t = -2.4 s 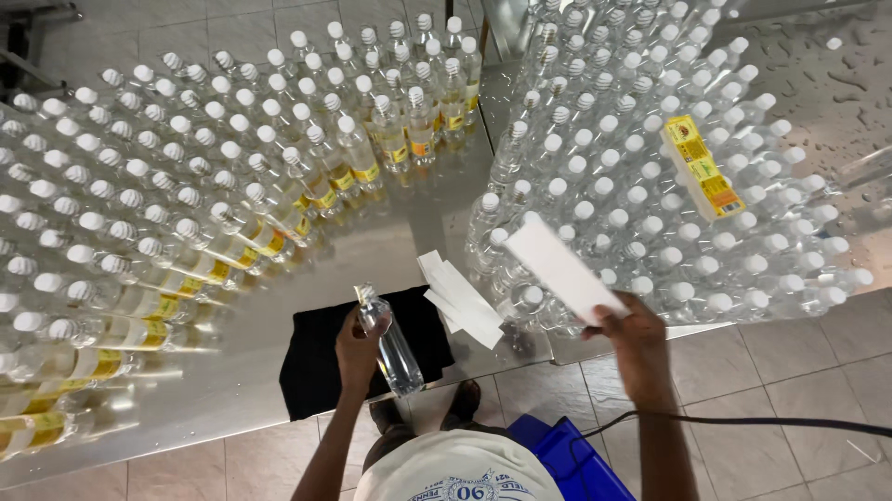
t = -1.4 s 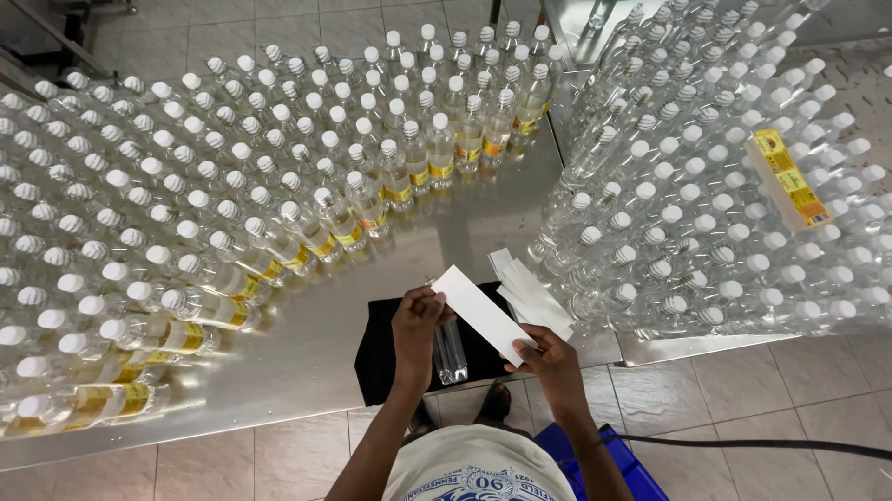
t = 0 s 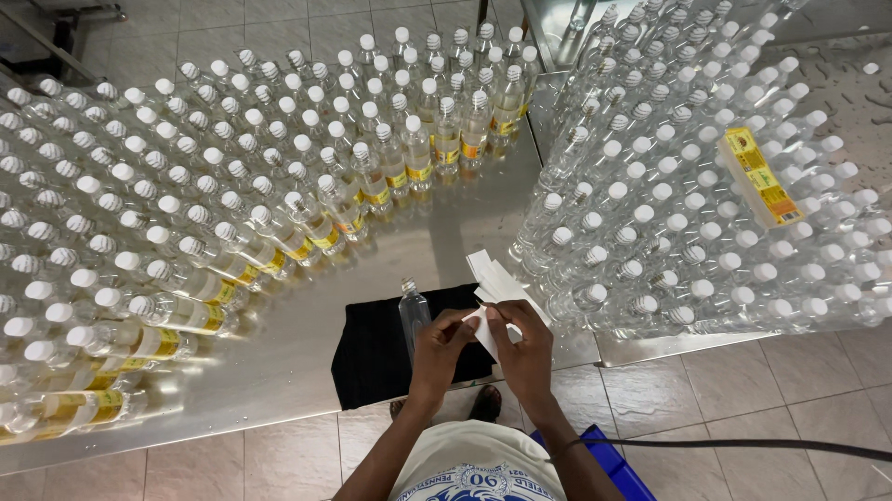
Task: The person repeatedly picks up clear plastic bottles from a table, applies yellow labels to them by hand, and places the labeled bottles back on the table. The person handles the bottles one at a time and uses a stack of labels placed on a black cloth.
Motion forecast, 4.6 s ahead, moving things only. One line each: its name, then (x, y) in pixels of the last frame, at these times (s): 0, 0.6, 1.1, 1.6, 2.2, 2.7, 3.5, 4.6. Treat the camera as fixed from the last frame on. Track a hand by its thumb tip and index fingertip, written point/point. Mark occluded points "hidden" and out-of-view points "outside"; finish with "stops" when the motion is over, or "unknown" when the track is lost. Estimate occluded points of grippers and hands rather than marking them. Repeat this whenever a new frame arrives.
yellow label: (486, 330) (439, 336) (452, 341) (476, 349) (560, 310) (571, 311) (419, 323) (422, 357)
white label backing strip: (486, 330) (440, 335) (453, 340) (465, 332) (475, 299) (513, 303) stops
left hand: (476, 318)/(481, 309) (418, 305)/(402, 283) (456, 320)/(444, 293) (460, 315)/(469, 301) (443, 283)/(448, 282) (511, 313)/(507, 294) (407, 330)/(408, 329) (412, 361)/(410, 369)
right hand: (492, 309)/(485, 304) (506, 337)/(496, 338) (475, 330)/(469, 331) (477, 329)/(468, 320) (620, 325)/(614, 317) (588, 318)/(580, 313) (436, 348)/(435, 345) (438, 353)/(451, 349)

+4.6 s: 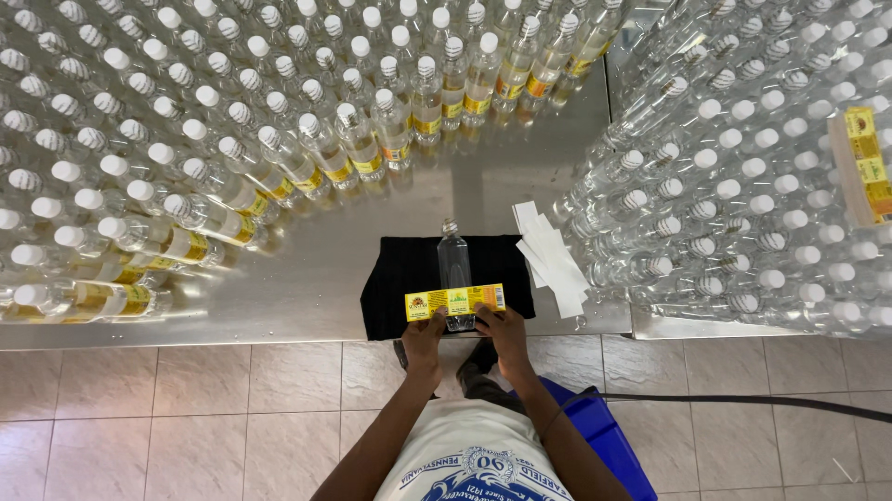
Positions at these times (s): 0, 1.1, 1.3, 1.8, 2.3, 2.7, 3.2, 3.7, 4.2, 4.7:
clear plastic bottle: (454, 276) (459, 270) (458, 260) (399, 269) (343, 308) (284, 265) (190, 250) (208, 254) hidden hidden
yellow label: (454, 302) (461, 299) (475, 287) (452, 288) (401, 311) (328, 269) (224, 257) (225, 255) hidden hidden
left hand: (445, 305)/(440, 312) (454, 306)/(438, 308) (436, 308)/(410, 290) (444, 319)/(428, 279) (417, 335)/(390, 270) (340, 277)/(309, 261) (243, 256)/(183, 260) (212, 282)/(212, 278) (431, 268)/(403, 249) (451, 270)/(433, 257)
right hand: (473, 300)/(484, 299) (456, 312)/(493, 290) (455, 311)/(488, 281) (437, 321)/(504, 263) (403, 335)/(407, 282) (418, 317)/(421, 278) (519, 319)/(531, 292) (723, 298)/(728, 286) (880, 186)/(885, 190) (881, 194)/(877, 193)

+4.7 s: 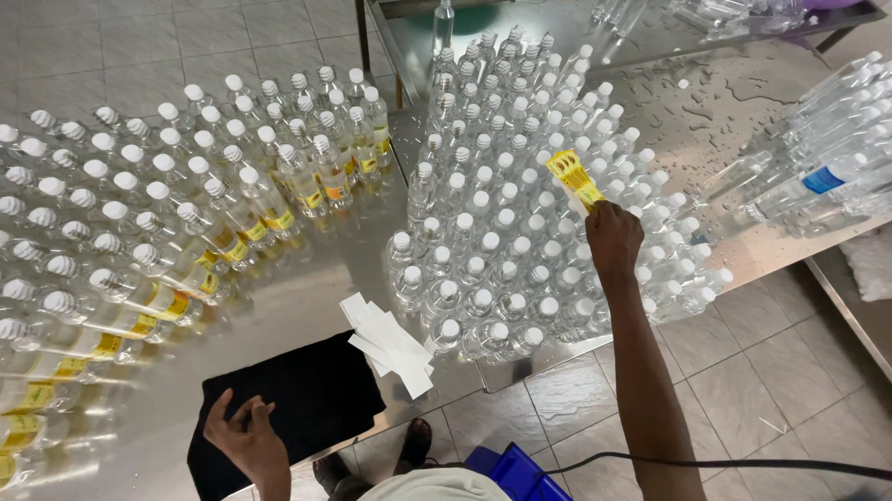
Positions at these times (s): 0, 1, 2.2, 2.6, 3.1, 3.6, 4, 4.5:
clear plastic bottle: (442, 340) (445, 339) (220, 394) (241, 405) stops
yellow label: (576, 181) (340, 393) (230, 443) (235, 436) (296, 403) (318, 378) (321, 390) (297, 416)
white label backing strip: hidden (340, 393) (230, 443) (235, 436) (296, 403) (318, 378) (321, 390) (297, 416)
left hand: (255, 400)/(230, 393) (324, 397)/(320, 386) (205, 438)/(213, 426) (205, 418)/(223, 409) (284, 400)/(290, 386) (264, 391)/(250, 376) (295, 402)/(300, 380) (295, 407)/(302, 387)
right hand: (600, 213)/(597, 213) (424, 348)/(469, 323) (220, 419)/(226, 385) (224, 424)/(232, 387) (279, 421)/(287, 372) (364, 392)/(364, 375) (348, 384)/(351, 372) (324, 398)/(325, 391)

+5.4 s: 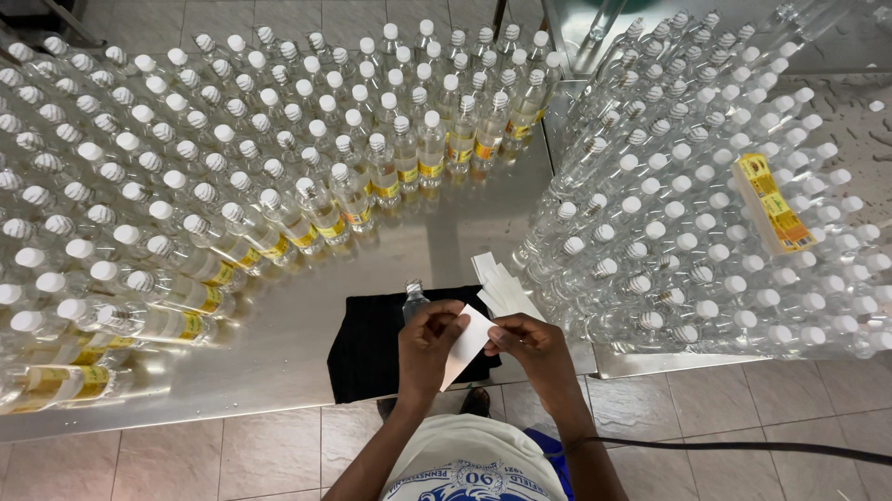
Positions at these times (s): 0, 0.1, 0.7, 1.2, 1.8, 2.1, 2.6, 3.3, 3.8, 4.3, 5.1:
yellow label: (467, 344) (469, 340) (486, 340) (482, 352) (479, 331) (476, 332) (477, 333) (473, 342) (500, 340) (496, 354) (499, 341)
white label backing strip: (467, 344) (469, 340) (486, 340) (482, 352) (479, 331) (476, 332) (477, 333) (473, 342) (500, 340) (496, 354) (499, 341)
left hand: (465, 319)/(461, 307) (468, 322)/(472, 307) (493, 345)/(501, 324) (482, 334)/(481, 319) (476, 328)/(482, 322) (475, 330)/(478, 321) (444, 317)/(446, 308) (511, 352)/(509, 318) (511, 350)/(509, 324) (494, 337)/(492, 322) (489, 329)/(497, 326)
right hand: (492, 332)/(487, 329) (493, 334)/(486, 330) (499, 336)/(493, 334) (515, 328)/(510, 325) (480, 344)/(485, 302) (480, 350)/(480, 309) (488, 357)/(500, 312) (518, 342)/(516, 331) (514, 338)/(517, 322) (514, 338)/(516, 325) (492, 348)/(499, 317)

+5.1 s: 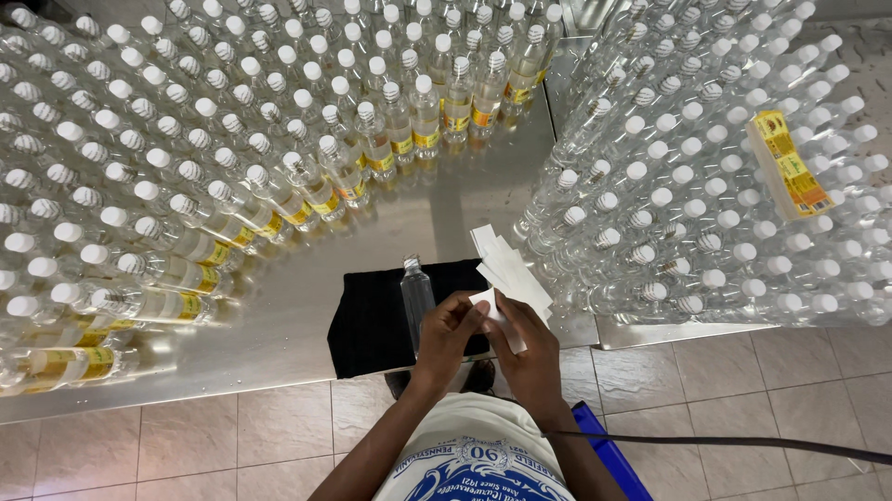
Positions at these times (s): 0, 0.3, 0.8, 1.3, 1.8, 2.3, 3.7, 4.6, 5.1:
yellow label: (495, 317) (498, 315) (502, 311) (490, 304) (485, 310) (499, 321) (487, 315) (475, 303) (523, 301)
white label backing strip: (495, 317) (498, 315) (501, 311) (490, 305) (485, 310) (499, 321) (487, 315) (474, 301) (519, 300)
left hand: (484, 306)/(493, 302) (481, 302)/(485, 296) (482, 304)/(484, 297) (482, 312)/(482, 303) (479, 310)/(483, 307) (476, 308)/(487, 304) (473, 313)/(469, 300) (456, 282)/(457, 269) (505, 317)/(469, 271)
right hand: (487, 324)/(494, 292) (496, 317)/(503, 291) (498, 316)/(502, 283) (490, 323)/(489, 292) (486, 330)/(485, 297) (485, 335)/(493, 301) (503, 308)/(503, 304) (501, 293)/(495, 290) (543, 304)/(533, 304)

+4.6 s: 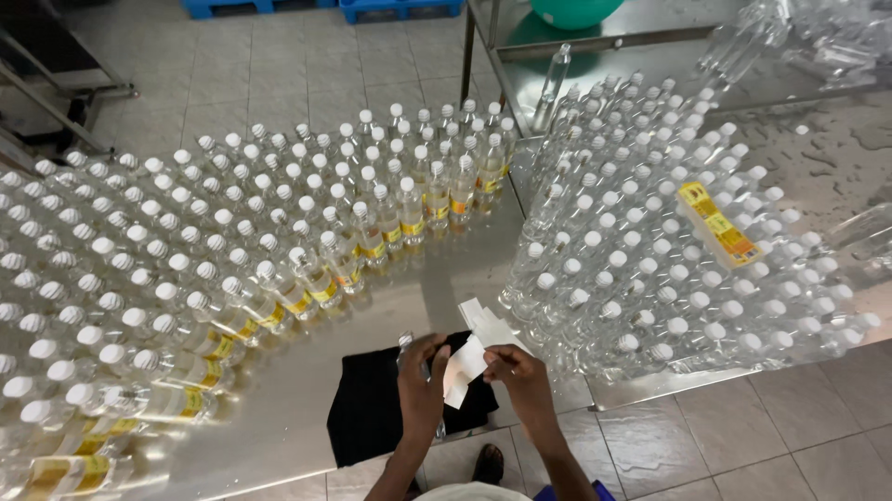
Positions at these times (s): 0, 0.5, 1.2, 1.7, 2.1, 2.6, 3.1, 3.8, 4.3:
yellow label: (464, 369) (508, 363) (526, 388) (578, 391) (577, 372) (584, 382) (455, 373) (411, 406) (415, 414)
white label backing strip: (464, 369) (505, 364) (519, 382) (560, 372) (497, 363) (510, 347) stops
left hand: (444, 350)/(445, 339) (492, 378)/(456, 341) (488, 356)/(508, 362) (573, 361)/(584, 351) (478, 348)/(486, 340) (515, 359)/(506, 335) (445, 397)/(445, 384) (396, 417)/(401, 427) (405, 418)/(405, 434)
right hand: (487, 358)/(482, 355) (525, 363)/(517, 365) (551, 374)/(542, 371) (576, 374)/(567, 366) (616, 385)/(612, 378) (599, 380)/(596, 372) (457, 385)/(457, 380) (437, 410)/(440, 412) (438, 414)/(443, 414)

